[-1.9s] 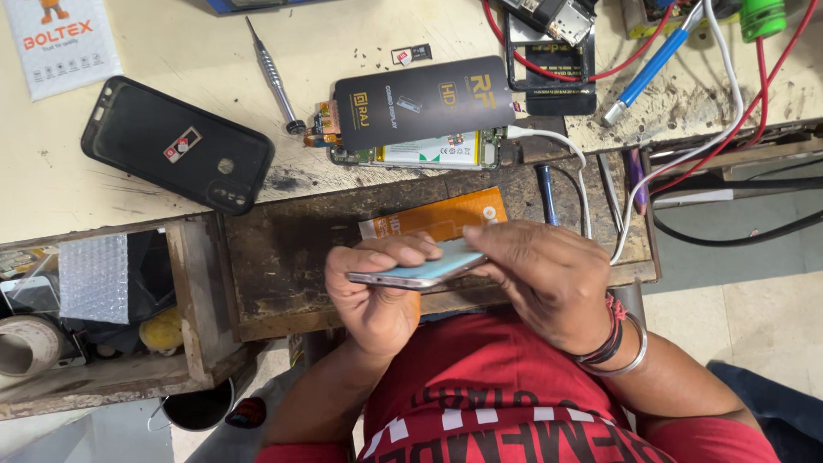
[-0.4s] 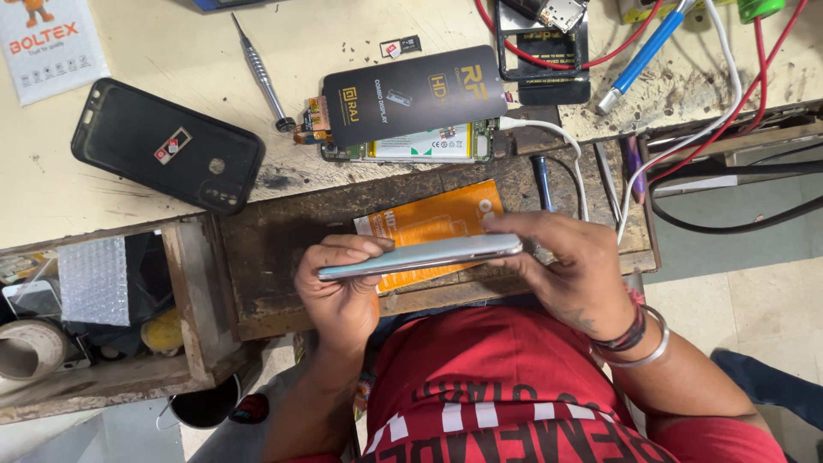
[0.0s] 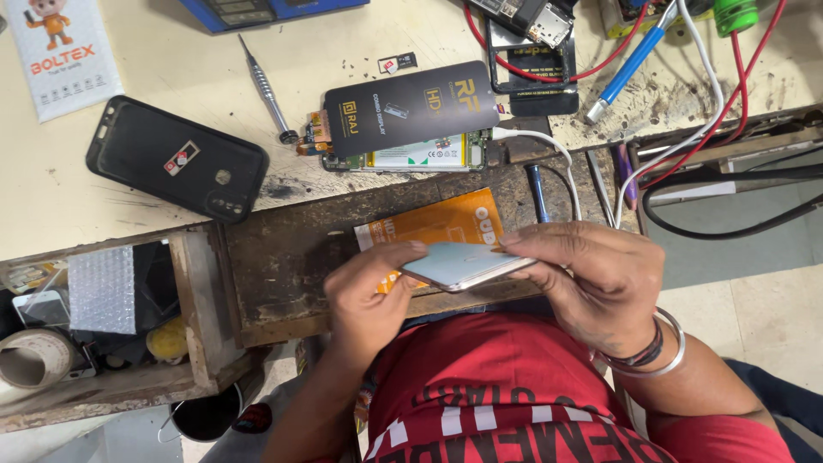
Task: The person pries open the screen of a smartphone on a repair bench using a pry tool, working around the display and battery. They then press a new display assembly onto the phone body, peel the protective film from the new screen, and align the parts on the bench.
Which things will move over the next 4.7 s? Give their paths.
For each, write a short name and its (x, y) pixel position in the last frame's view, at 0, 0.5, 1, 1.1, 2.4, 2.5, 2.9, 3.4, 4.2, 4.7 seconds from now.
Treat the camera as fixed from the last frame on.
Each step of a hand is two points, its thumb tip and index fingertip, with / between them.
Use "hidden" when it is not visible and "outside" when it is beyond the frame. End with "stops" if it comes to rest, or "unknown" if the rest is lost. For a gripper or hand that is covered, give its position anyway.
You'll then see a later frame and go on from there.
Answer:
light blue smartphone: (463, 265) (457, 263) (414, 250) (420, 257) (427, 253) stops
SIM tray with red and white card: (181, 158) (181, 158) (181, 158) (181, 158) (182, 163) (179, 164) (221, 184) (404, 252) (435, 253) (433, 254)
left hand: (418, 267)/(413, 252) (445, 262)/(440, 249) (409, 278)/(405, 249) (413, 280)/(402, 266) (186, 163)/(174, 164) (182, 159)/(172, 164) (224, 183)/(213, 176) (397, 253)/(394, 240) (433, 259)/(434, 234) (433, 261)/(429, 235)
right hand: (518, 260)/(518, 240) (488, 261)/(484, 236) (448, 211)/(436, 183) (425, 181)/(418, 156) (206, 161)/(203, 140) (202, 156)/(197, 137) (238, 188)/(236, 166) (414, 260)/(421, 249) (447, 267)/(446, 261) (447, 267)/(444, 259)

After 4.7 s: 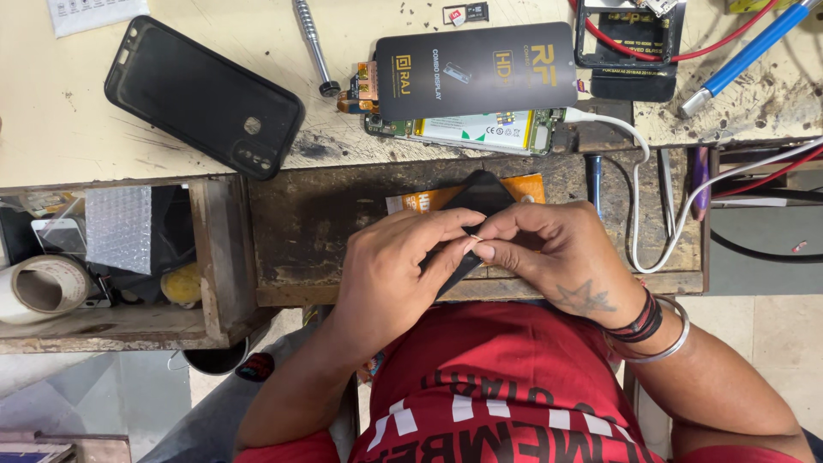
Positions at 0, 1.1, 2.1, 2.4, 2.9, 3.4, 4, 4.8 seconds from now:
light blue smartphone: (463, 225) (463, 225) (463, 225) (463, 225) (465, 232) (497, 247) (507, 252) (507, 249)
SIM tray with red and white card: (475, 238) (481, 233) (475, 232) (485, 236) (565, 229) (567, 231) (543, 243) hidden
left hand: (473, 246)/(474, 217) (470, 240)/(469, 210) (471, 238)/(471, 210) (478, 245)/(484, 215) (476, 265)/(446, 193) (485, 263)/(496, 229) (484, 269)/(505, 234) (487, 259)/(501, 226)
right hand: (483, 251)/(480, 242) (488, 240)/(491, 225) (484, 239)/(482, 225) (490, 241)/(487, 233) (558, 235)/(559, 227) (578, 242)/(577, 230) (579, 270)/(551, 240) (561, 269)/(529, 215)

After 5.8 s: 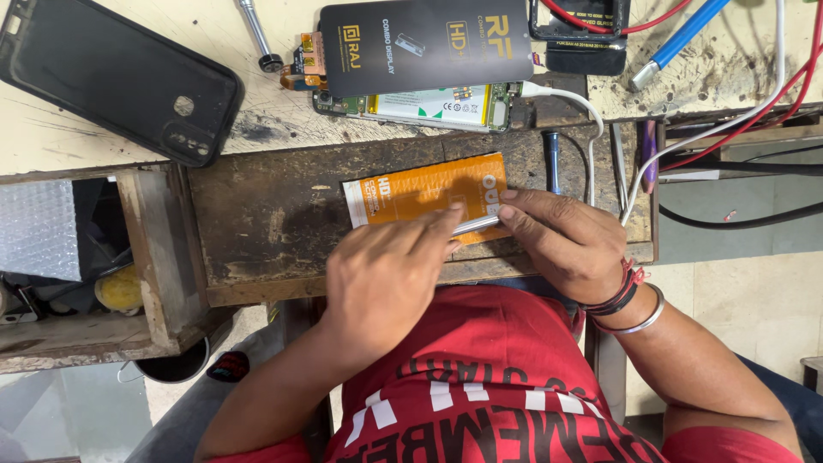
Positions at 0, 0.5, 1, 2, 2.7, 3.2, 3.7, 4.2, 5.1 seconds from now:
light blue smartphone: (460, 229) (442, 234) (448, 238) (452, 237) (393, 270) outside hidden hidden hidden
white charging cable: (592, 154) (592, 154) (592, 154) (592, 154) (592, 154) (592, 154) (592, 154) (592, 154) (599, 243)
left hand: (450, 240)/(452, 204) (428, 249)/(435, 215) (419, 256)/(439, 223) (418, 255)/(437, 224) (376, 290)/(363, 283) outside unknown
right hand: (512, 223)/(504, 209) (499, 227)/(501, 211) (479, 242)/(470, 221) (505, 234)/(485, 208) (492, 251)/(515, 190) (588, 264)/(613, 227) (587, 238)/(594, 221) (528, 135)/(554, 42) (450, 138)/outside

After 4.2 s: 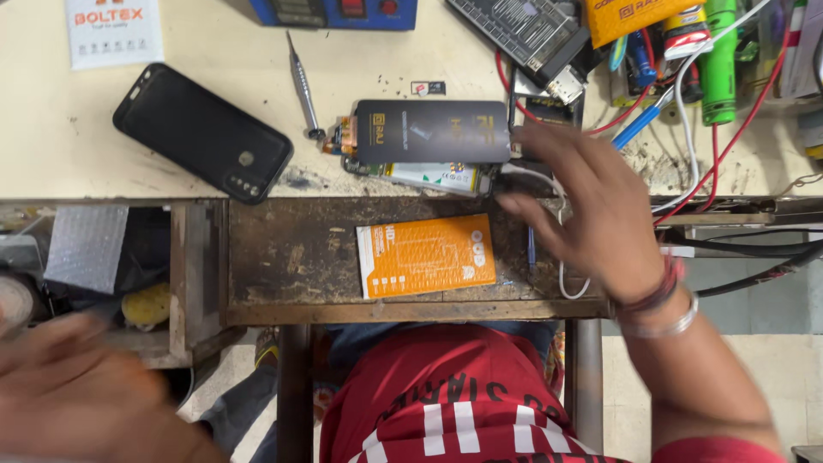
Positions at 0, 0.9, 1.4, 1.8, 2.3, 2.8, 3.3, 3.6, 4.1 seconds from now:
opened phone with black RF display assembly: (430, 139) (429, 149) (436, 169) (440, 258) (436, 250) (443, 240) (449, 240) (446, 239) (442, 237)
orange screen protector packet: (426, 256) (425, 256) (423, 255) (418, 288) stops
white charging cable: (563, 251) (566, 295) (566, 294) (598, 243) (590, 228) stops
left hand: (59, 342)/(52, 331) (376, 256)/(371, 238) (363, 249)/(356, 231) (321, 240)/(318, 232) (353, 249)/(343, 229) (401, 293)/(404, 285) (395, 298)/(400, 281) (393, 290)/(398, 277) (393, 292)/(396, 273)
right hand: (507, 204)/(525, 140) (447, 201)/(451, 96) (469, 218)/(463, 124) (481, 292)/(462, 216) (470, 286)/(463, 213) (468, 277)/(468, 243) (460, 291)/(441, 272) (458, 287)/(438, 271) (456, 290)/(434, 268)

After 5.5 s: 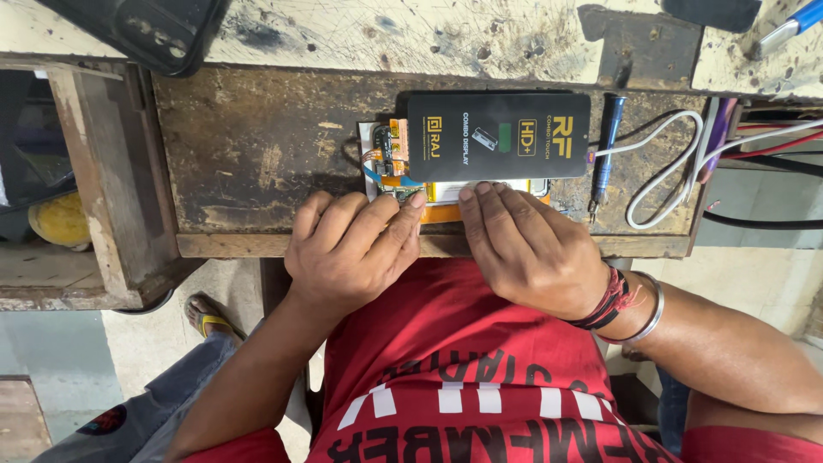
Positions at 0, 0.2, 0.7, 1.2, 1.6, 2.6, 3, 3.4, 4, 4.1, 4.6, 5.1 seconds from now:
opened phone with black RF display assembly: (492, 143) (492, 143) (491, 144) (487, 143) (473, 144) (470, 141) (478, 143) stops
left hand: (413, 216)/(417, 193) (411, 217)/(417, 192) (411, 218)/(415, 195) (406, 212)/(415, 193) (389, 216)/(399, 191) (390, 203)/(398, 185) (399, 209)/(405, 192) (402, 209)/(402, 197) (405, 211)/(402, 199) (404, 211)/(406, 197) stops
right hand: (494, 219)/(474, 188) (492, 217)/(474, 187) (491, 223)/(473, 188) (483, 226)/(471, 187) (465, 234)/(470, 194) (461, 223)/(467, 187) (465, 224)/(464, 186) (464, 226)/(465, 187) (467, 228)/(465, 188) (467, 227)/(466, 189) (471, 230)/(467, 186) (484, 248)/(472, 208)

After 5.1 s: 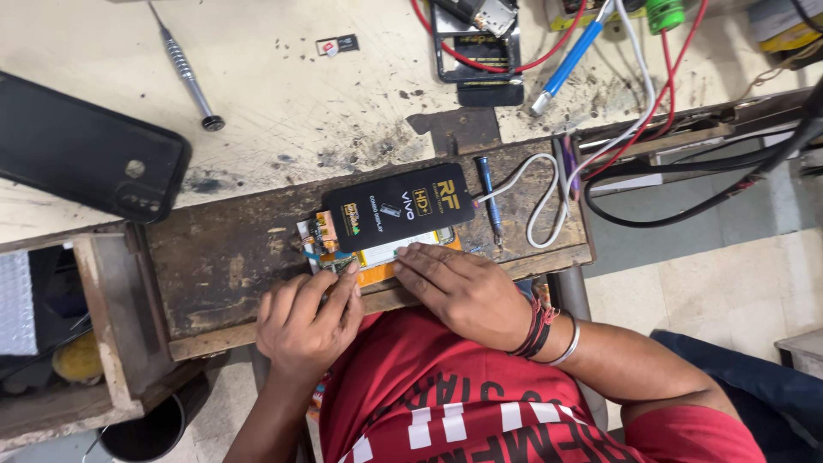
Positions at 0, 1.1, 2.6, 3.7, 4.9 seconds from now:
left hand: (350, 283)/(352, 267) (337, 288)/(341, 275) (333, 288)/(337, 277) (334, 286)/(335, 273) (362, 279)/(313, 188)
right hand: (423, 295)/(401, 263) (736, 347)/(777, 279) (555, 206)/(562, 192) (553, 217)/(566, 198) (460, 237)/(460, 160)

